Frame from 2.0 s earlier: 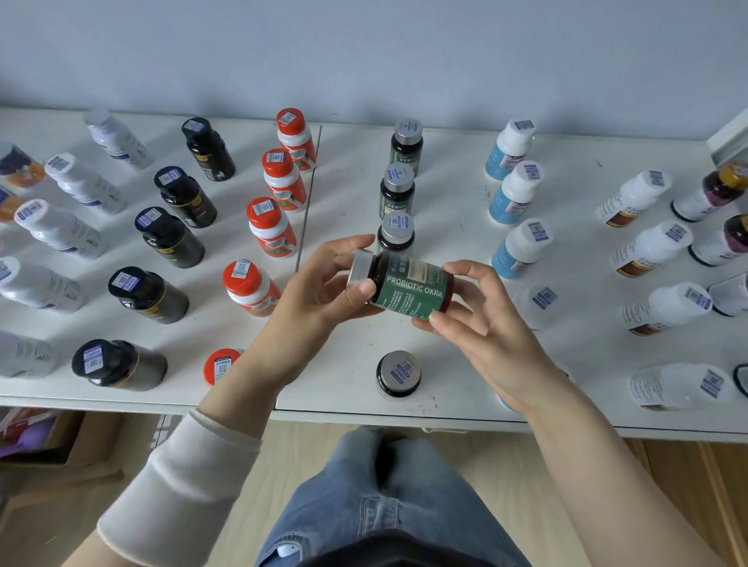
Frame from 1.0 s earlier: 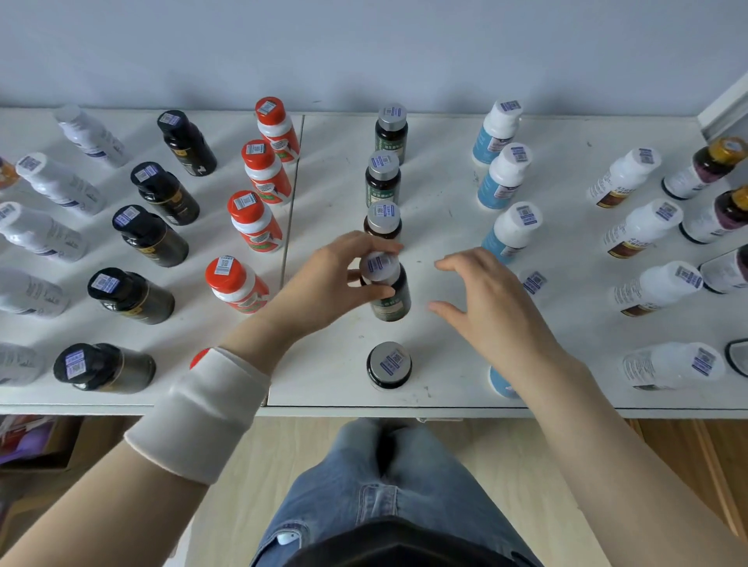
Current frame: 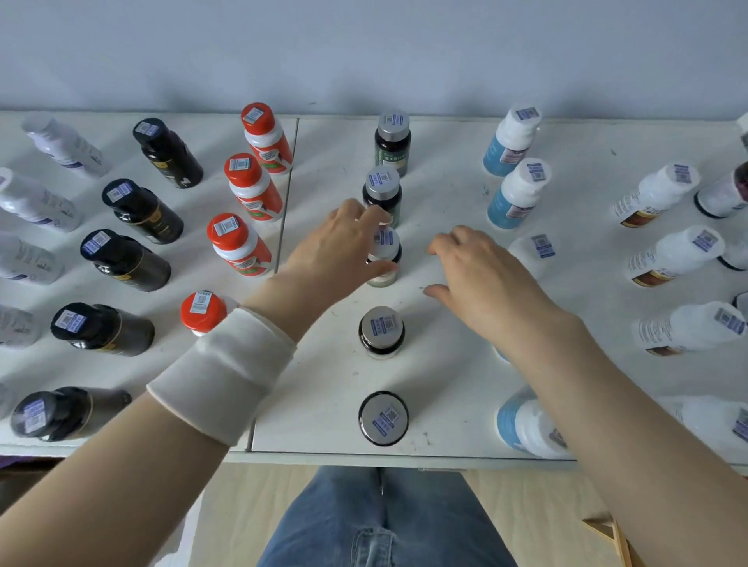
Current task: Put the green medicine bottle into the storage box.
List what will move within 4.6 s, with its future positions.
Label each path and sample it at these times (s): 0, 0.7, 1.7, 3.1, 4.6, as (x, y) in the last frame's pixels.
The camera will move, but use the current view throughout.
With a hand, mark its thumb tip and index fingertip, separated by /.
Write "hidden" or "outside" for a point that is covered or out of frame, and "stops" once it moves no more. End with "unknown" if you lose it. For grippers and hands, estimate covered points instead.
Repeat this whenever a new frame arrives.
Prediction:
green-label bottle with silver cap: (383, 255) (382, 246) (380, 238) (381, 268) (381, 268)
green-label bottle with silver cap: (382, 192) (382, 192) (382, 192) (385, 201) (393, 206)
left hand: (391, 261)/(383, 212) (360, 225)/(362, 214) (332, 211)/(355, 195) (396, 204)/(388, 166) (354, 197)/(360, 157)
right hand: (420, 277)/(430, 240) (402, 273)/(414, 225) (366, 276)/(415, 224) (419, 227)/(425, 190) (435, 198)/(433, 187)

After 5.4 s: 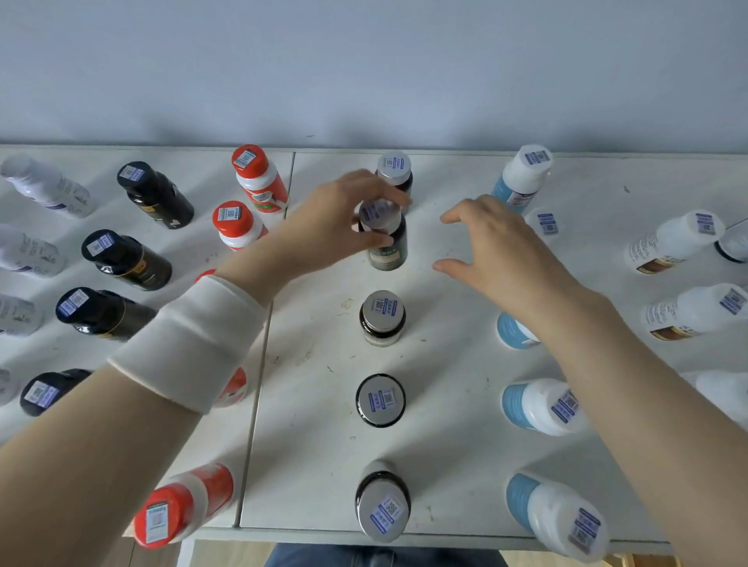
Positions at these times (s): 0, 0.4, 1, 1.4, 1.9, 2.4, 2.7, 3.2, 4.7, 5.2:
green-label bottle with silver cap: (383, 233) (386, 249) stops
green-label bottle with silver cap: (394, 171) (394, 171) (395, 167) (396, 219) (327, 323) outside outside outside outside outside
left hand: (385, 237)/(407, 198) (394, 257)/(412, 220) (390, 176)/(376, 138) (375, 225)/(360, 194) (270, 309)/(302, 256) outside outside outside outside outside
right hand: (432, 258)/(443, 209) (427, 247)/(430, 203) (424, 181)/(440, 159) (412, 257)/(425, 197) (354, 373)/(385, 319) outside outside outside outside outside

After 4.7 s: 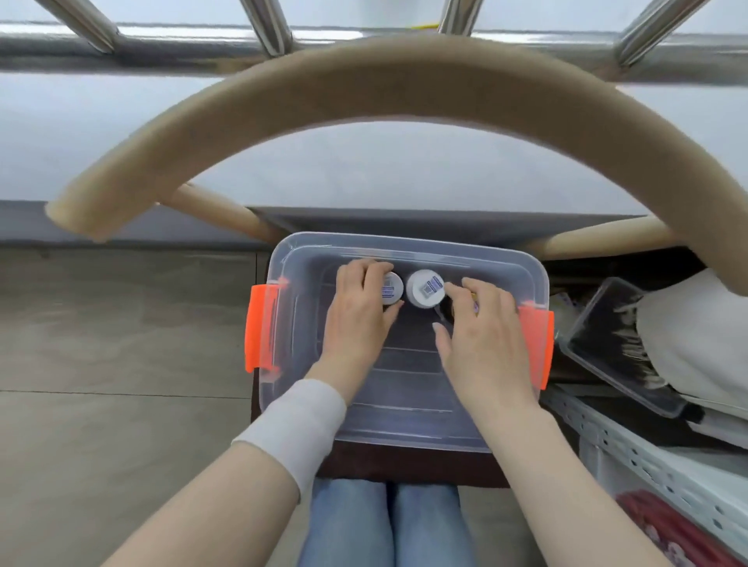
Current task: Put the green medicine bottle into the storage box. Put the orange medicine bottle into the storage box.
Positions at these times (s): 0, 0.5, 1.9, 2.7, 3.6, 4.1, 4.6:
green-label bottle with silver cap: (389, 289) (391, 329) hidden hidden hidden hidden hidden
left hand: (394, 310)/(385, 273) (399, 395)/(394, 332) unknown
right hand: (441, 335)/(454, 294) (480, 427)/(504, 373) unknown

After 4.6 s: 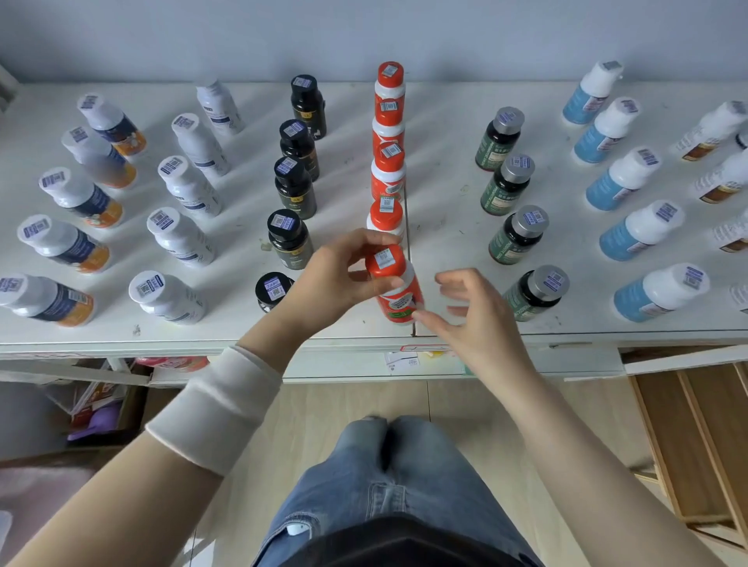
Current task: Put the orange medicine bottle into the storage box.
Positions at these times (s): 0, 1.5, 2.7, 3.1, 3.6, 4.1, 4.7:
orange and white bottle: (394, 282) (391, 300) stops
orange and white bottle: (386, 216) (404, 194) (395, 172) (391, 199) (390, 224) stops
orange and white bottle: (388, 170) (388, 170) (388, 170) (388, 170) (388, 170) (388, 170) (397, 142)
left hand: (402, 281)/(398, 243) (397, 188)/(383, 164) (360, 159)/(375, 151) (396, 198)/(396, 163) (396, 235)/(403, 199) (377, 172)/(370, 134) (390, 128)/(382, 110)
right hand: (412, 316)/(436, 282) (427, 188)/(420, 191) (396, 173)/(431, 166) (412, 233)/(430, 198) (420, 207)/(429, 174) (424, 189)/(432, 157) (417, 129)/(415, 139)

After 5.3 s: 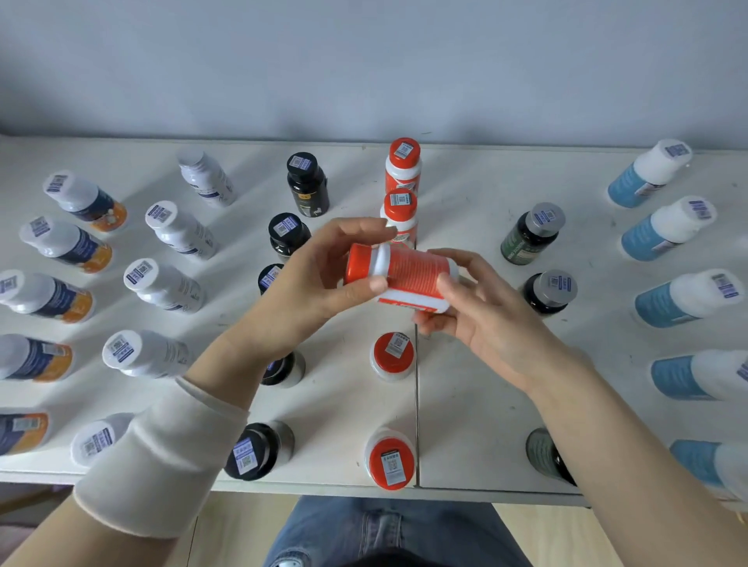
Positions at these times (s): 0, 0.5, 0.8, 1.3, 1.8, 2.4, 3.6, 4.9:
orange and white bottle: (401, 275) (415, 282) (405, 265) (401, 279) (394, 285) stops
orange and white bottle: (399, 213) (399, 213) (399, 213) (399, 213) (399, 213) (401, 220) (408, 226) (391, 230)
left hand: (397, 276)/(391, 231) (396, 274)/(397, 240) (364, 231)/(393, 244) (409, 288)/(419, 244) (380, 288)/(387, 238) (406, 222)/(407, 181) (393, 226)/(390, 181) (400, 235)/(411, 201)
right hand: (425, 280)/(421, 259) (427, 317)/(442, 267) (386, 298)/(434, 255) (446, 294)/(453, 248) (448, 268)/(455, 230) (443, 221)/(439, 194) (457, 234)/(433, 216) (429, 242)/(434, 207)

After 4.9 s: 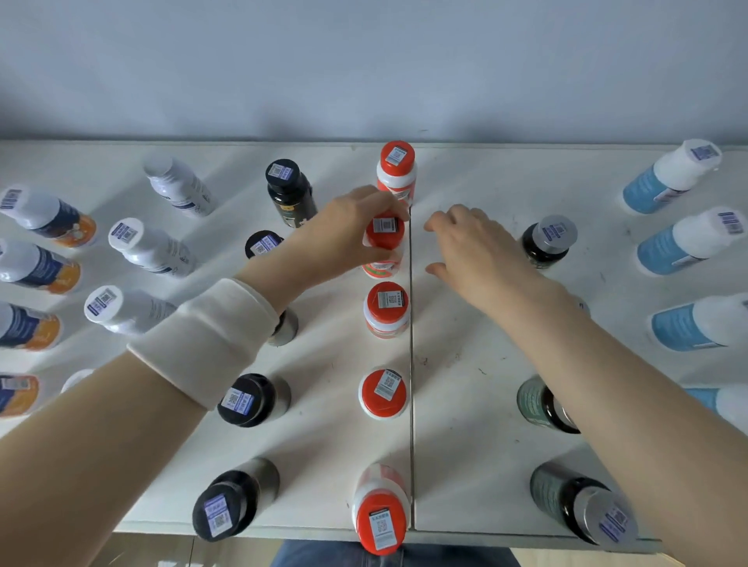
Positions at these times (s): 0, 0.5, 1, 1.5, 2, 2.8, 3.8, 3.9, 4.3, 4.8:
orange and white bottle: (396, 171) (396, 171) (397, 170) (419, 129) (421, 211) (401, 257) (386, 177) stops
left hand: (392, 253)/(404, 215) (371, 223)/(375, 170) (386, 181)/(400, 125) (390, 132)/(388, 93) (394, 221)/(390, 182) (357, 226)/(379, 200) (394, 178)/(409, 148) (392, 185)/(406, 157) (391, 191)/(400, 143) (181, 322)/(190, 258)
right hand: (425, 260)/(430, 219) (442, 234)/(443, 193) (441, 189)/(446, 151) (437, 127)/(430, 136) (436, 254)/(461, 190) (414, 310)/(463, 235) (441, 206)/(440, 168) (436, 206)/(437, 169) (434, 206)/(440, 167) (322, 327)/(334, 261)

